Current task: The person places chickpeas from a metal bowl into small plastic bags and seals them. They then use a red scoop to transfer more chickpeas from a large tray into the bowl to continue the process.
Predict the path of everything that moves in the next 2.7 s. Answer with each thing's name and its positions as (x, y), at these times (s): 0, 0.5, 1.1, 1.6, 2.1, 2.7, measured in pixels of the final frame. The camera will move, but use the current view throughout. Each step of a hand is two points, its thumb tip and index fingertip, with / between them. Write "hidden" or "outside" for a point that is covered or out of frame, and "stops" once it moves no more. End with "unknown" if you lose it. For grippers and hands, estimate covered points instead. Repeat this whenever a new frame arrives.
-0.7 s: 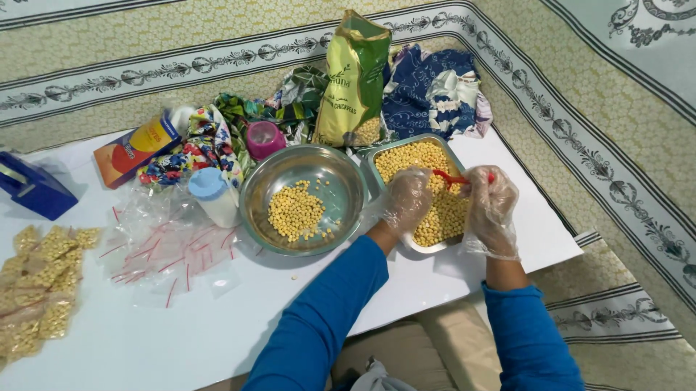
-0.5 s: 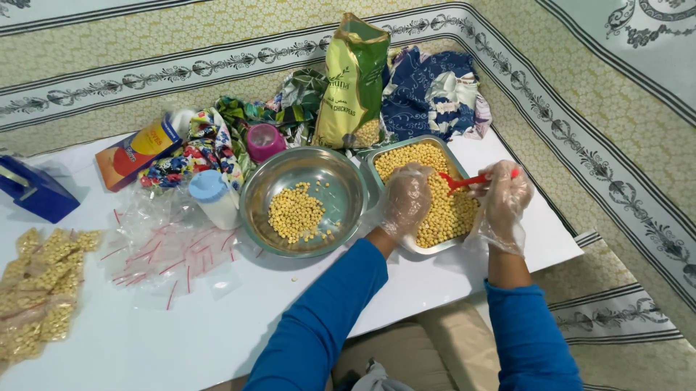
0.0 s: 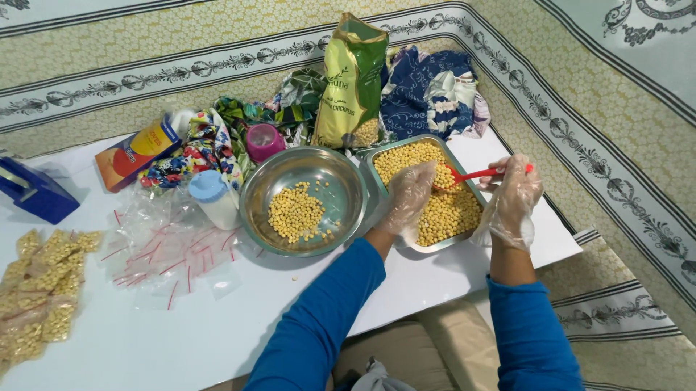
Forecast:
red plastic scoop: (465, 176) (447, 165) (291, 188) (257, 204) (339, 183) (415, 175)
scoopful of chickpeas: (442, 177) (421, 169) (272, 195) hidden hidden hidden
left hand: (436, 171)/(435, 162) (412, 159)/(409, 151) (273, 186)/(270, 173) (275, 198)/(262, 183) (331, 186)/(323, 168) (417, 185)/(411, 168)
right hand: (515, 155)/(500, 164) (494, 139)/(477, 151) (325, 161)/(316, 173) (264, 236)/(268, 231) (380, 177)/(367, 181) (418, 204)/(411, 196)

